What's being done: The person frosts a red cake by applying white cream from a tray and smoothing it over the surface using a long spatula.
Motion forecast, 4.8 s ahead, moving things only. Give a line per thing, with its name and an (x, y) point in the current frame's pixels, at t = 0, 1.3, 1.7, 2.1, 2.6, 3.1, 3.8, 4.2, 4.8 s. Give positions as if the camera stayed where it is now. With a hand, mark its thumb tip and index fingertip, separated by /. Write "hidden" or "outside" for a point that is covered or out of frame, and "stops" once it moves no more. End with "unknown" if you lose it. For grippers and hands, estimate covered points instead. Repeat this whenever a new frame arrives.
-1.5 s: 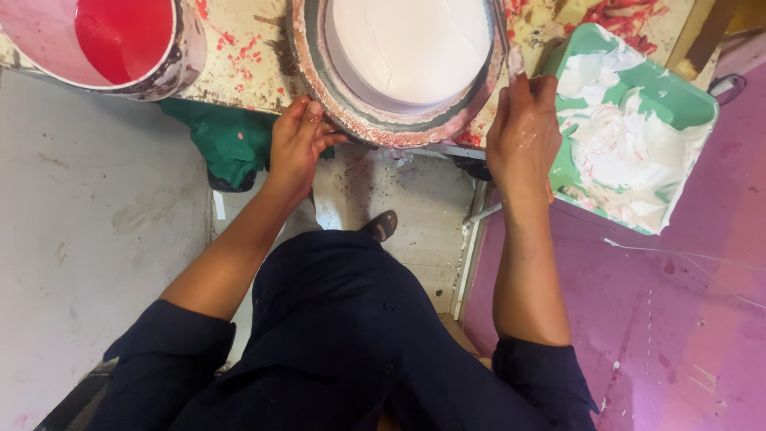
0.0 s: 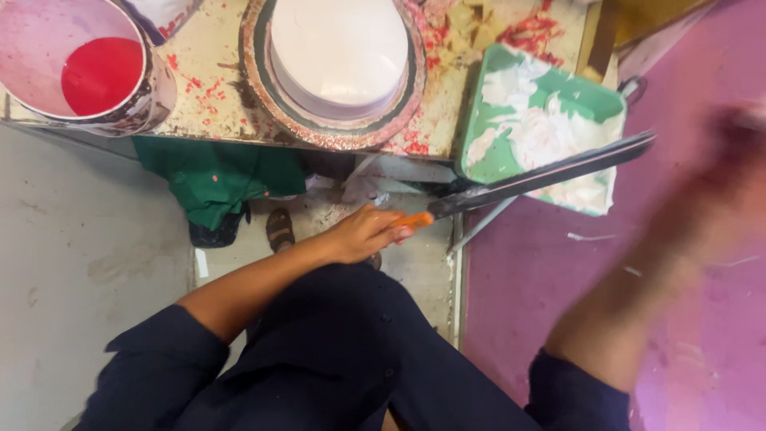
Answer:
long spatula with orange handle: (527, 182) (449, 91) (428, 90) (385, 90) (437, 121) (571, 165) (483, 126) (450, 86) (429, 74)
round turntable with white frosted cake: (334, 62) (358, 92) (359, 92) (355, 91) (377, 66) (377, 66) (366, 71) (352, 69) (351, 74)
left hand: (408, 232)/(399, 239) (293, 128)/(300, 131) (301, 130)/(302, 139) (303, 133)/(309, 137) (402, 228)/(403, 196) (445, 229)/(434, 238) (333, 153)/(342, 151) (330, 150)/(339, 158) (319, 143)/(325, 152)
right hand: (701, 128)/(700, 136) (454, 130)/(455, 109) (441, 135)/(437, 107) (411, 148)/(405, 132) (437, 150)/(421, 145) (638, 157)/(632, 157) (460, 165)/(455, 167) (452, 125)/(456, 111) (430, 123)/(436, 104)

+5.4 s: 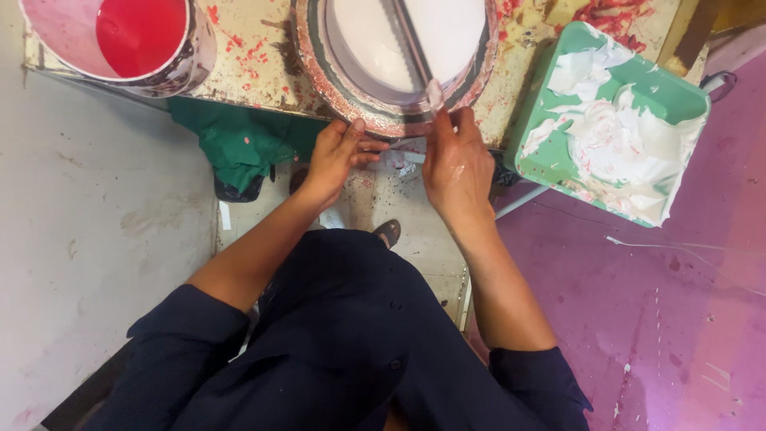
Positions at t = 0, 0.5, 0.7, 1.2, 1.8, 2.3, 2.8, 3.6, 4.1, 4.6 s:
long spatula with orange handle: (419, 54) (480, 76) (561, 172) (569, 158) (493, 79) (480, 65) (455, 59) (491, 88) (521, 134) (536, 84)
round turntable with white frosted cake: (396, 50) (389, 29) (389, 29) (389, 29) (391, 41) (387, 45) (390, 48) (381, 33) (381, 33) (371, 3)
left hand: (359, 121)/(361, 131) (443, 202)/(440, 219) (427, 228)/(408, 234) (439, 212)/(436, 191) (349, 119)/(358, 125) (331, 110)/(338, 120) (350, 121)/(356, 129) (448, 215)/(449, 225) (454, 206)/(438, 190) (322, 82)/(332, 91)
right hand: (434, 137)/(436, 110) (472, 127)/(462, 135) (757, 115)/(746, 114) (497, 170)/(510, 142) (489, 140)/(494, 131) (477, 128)/(483, 115) (453, 132)/(461, 123) (480, 136)/(467, 140) (572, 151)/(568, 138) (502, 134)/(498, 134)

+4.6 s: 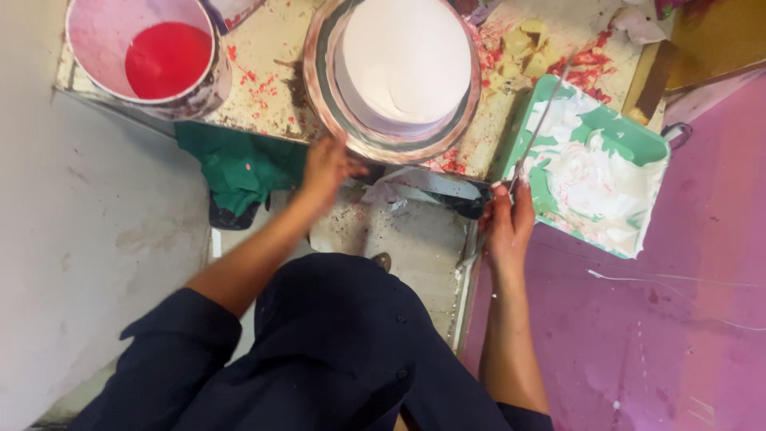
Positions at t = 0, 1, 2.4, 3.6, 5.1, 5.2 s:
long spatula with orange handle: (529, 146) (461, 85) (561, 170) (486, 72) (406, 103) (368, 116)
left hand: (343, 133)/(350, 141) (345, 150)/(348, 158) (455, 239)/(446, 252) (304, 93)/(314, 89) (331, 103)/(335, 105) (312, 120)/(314, 114)
right hand: (500, 186)/(497, 186) (461, 143)/(469, 128) (608, 150)/(593, 150) (490, 128)/(494, 132) (435, 159)/(436, 149) (417, 177)/(416, 170)

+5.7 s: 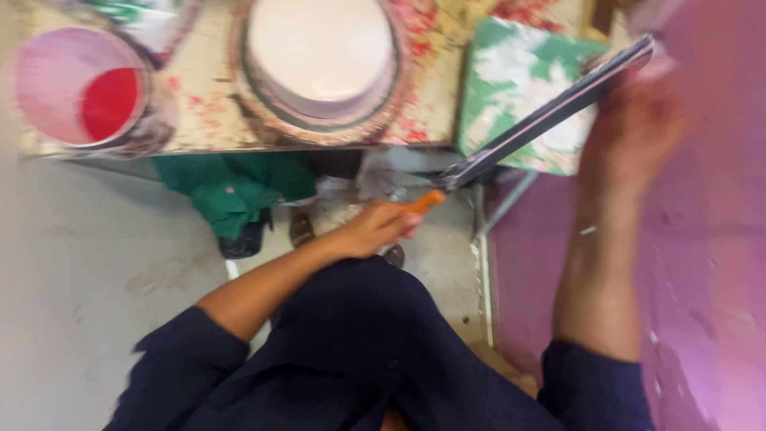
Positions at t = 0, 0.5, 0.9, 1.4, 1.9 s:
long spatula with orange handle: (527, 132) (567, 148) (485, 120) (440, 133) (436, 207)
left hand: (418, 218)/(407, 234) (461, 226)/(465, 199) (328, 152)/(351, 160) (404, 212)/(408, 189) (324, 171)/(333, 167)
right hand: (625, 73)/(607, 104) (500, 186)/(503, 160) (467, 167)/(450, 178) (421, 197)/(434, 186) (473, 220)/(484, 208)

